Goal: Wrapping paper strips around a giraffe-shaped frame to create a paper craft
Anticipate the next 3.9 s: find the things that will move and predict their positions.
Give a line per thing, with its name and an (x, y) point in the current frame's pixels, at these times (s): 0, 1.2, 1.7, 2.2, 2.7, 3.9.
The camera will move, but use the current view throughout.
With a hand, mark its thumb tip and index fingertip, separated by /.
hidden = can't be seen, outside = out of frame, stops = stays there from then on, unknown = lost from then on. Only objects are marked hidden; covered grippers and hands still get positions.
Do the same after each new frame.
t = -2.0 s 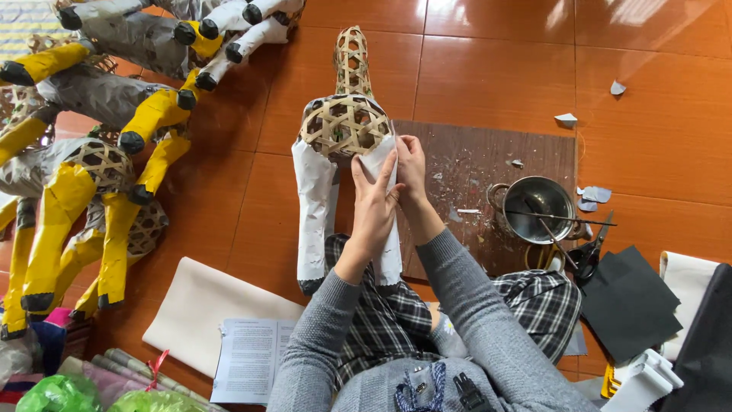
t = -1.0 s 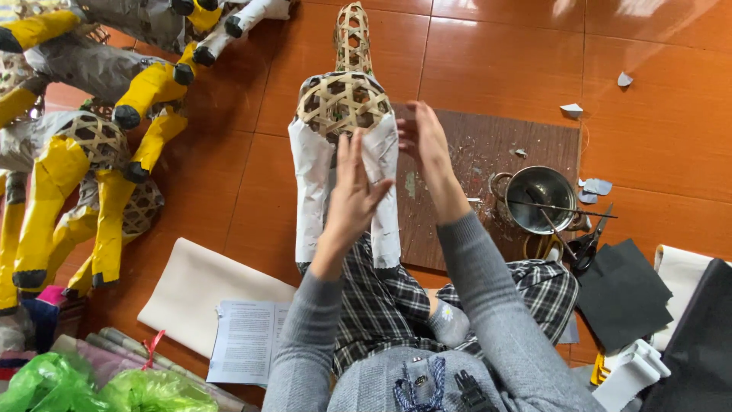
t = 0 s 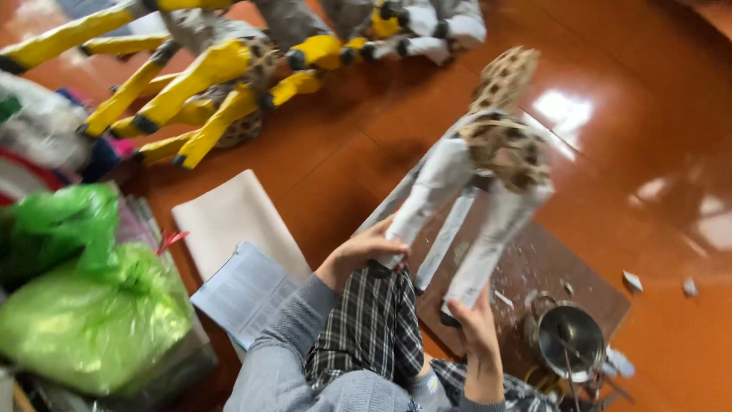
bamboo animal frame with white paper legs and black hooves: (486, 172) (117, 34) (185, 22) (221, 34) stops
left hand: (407, 251)/(414, 210) (153, 79)/(112, 40) (146, 70)/(97, 21) (165, 74)/(146, 55) (482, 325)/(515, 325) outside
right hand: (451, 300)/(472, 265) (465, 294)/(462, 283) (455, 297)/(452, 286) (464, 308)/(461, 299) (576, 399)/(576, 388) outside

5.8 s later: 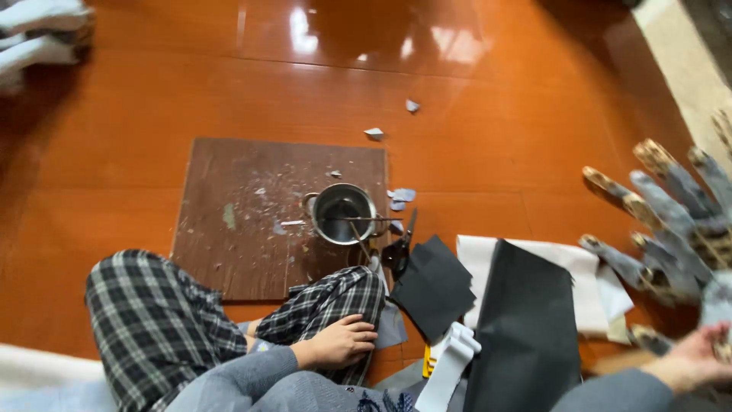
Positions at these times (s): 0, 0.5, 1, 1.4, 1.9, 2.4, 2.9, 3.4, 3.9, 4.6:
bamboo animal frame with grey paper and bare feet: hidden hidden outside (200, 21) (261, 158) (265, 152) (268, 153) (265, 152) (264, 159) (271, 148)
left hand: (367, 354)/(373, 348) (369, 351)/(372, 349) (286, 200)/(299, 177) (108, 215)/(92, 182) (116, 240)/(91, 224) (107, 235)/(90, 224) (108, 232)/(72, 219) (114, 223)/(95, 212) (99, 232)/(84, 219) (95, 240)/(70, 228)

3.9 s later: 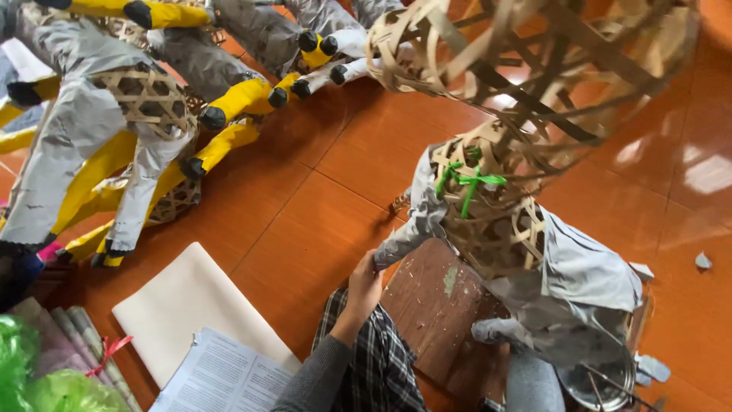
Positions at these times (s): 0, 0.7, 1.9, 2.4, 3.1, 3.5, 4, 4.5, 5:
bamboo animal frame with grey paper and bare feet: (526, 257) (541, 252) (513, 250) (506, 204) (463, 212) stops
left hand: (383, 269)/(380, 252) (382, 278)/(374, 259) (367, 287)/(363, 258) (356, 266)/(351, 244) outside outside outside outside outside
right hand: (495, 203)/(512, 186) (503, 330)/(515, 319) (476, 351)/(498, 343) (454, 345)/(470, 342) outside outside outside outside outside

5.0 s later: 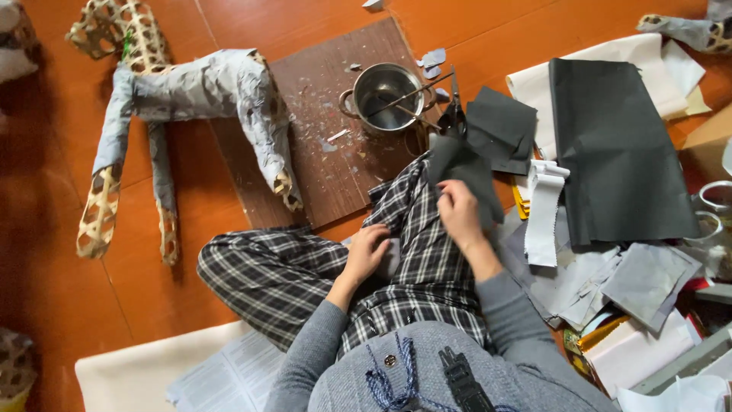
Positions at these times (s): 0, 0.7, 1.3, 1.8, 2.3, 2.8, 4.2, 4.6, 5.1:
small black paper sheet: (463, 177) (349, 230) (319, 206) (318, 186) (301, 204) (321, 203) (263, 193) (273, 196) (283, 201)
left hand: (389, 241)/(388, 231) (327, 229)/(310, 213) (275, 224)/(259, 214) (283, 208)/(283, 212) (307, 203)/(309, 199) (291, 207)/(297, 200) (258, 204)/(271, 188) (282, 199)/(278, 189) (274, 184)/(258, 177)
right hand: (447, 196)/(440, 193) (367, 205)/(359, 199) (342, 189)/(342, 180) (339, 175)/(345, 171) (313, 234)/(309, 228) (330, 197)/(334, 192) (278, 182)/(281, 181) (279, 183)/(281, 184) (278, 179)/(289, 179)

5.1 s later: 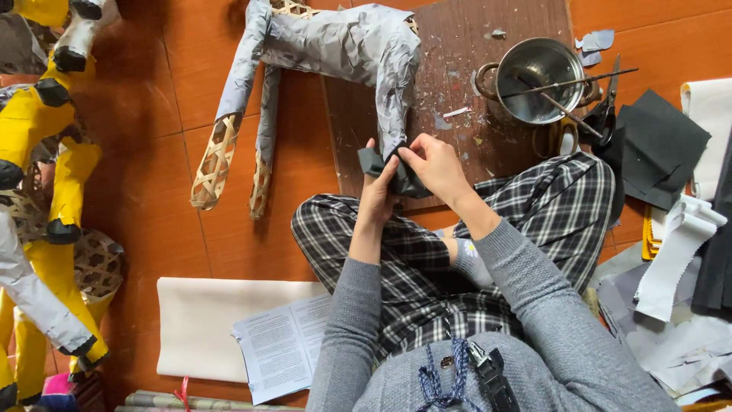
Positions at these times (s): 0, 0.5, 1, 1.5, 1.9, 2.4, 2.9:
bamboo animal frame with grey paper and bare feet: (326, 44) (326, 44) (326, 44) (326, 44) (333, 41) (345, 42) (350, 45)
small black paper sheet: (395, 174) (409, 176) (413, 179) (406, 175) (401, 180) (388, 178) (392, 178)
bunch of white paper strips: (675, 254) (675, 254) (675, 254) (675, 254) (675, 254) (675, 254) (677, 237)
left hand: (395, 156)/(373, 141) (408, 150)/(366, 125) (415, 149)/(378, 126) (414, 152)/(388, 132) (413, 150)/(396, 137) (398, 147)/(399, 155) (394, 140)/(403, 146)
right hand: (400, 151)/(410, 153) (402, 152)/(409, 158) (441, 179)/(431, 165) (410, 167)/(418, 163) (410, 162)/(419, 141) (479, 172)/(476, 168) (691, 229)/(709, 229)

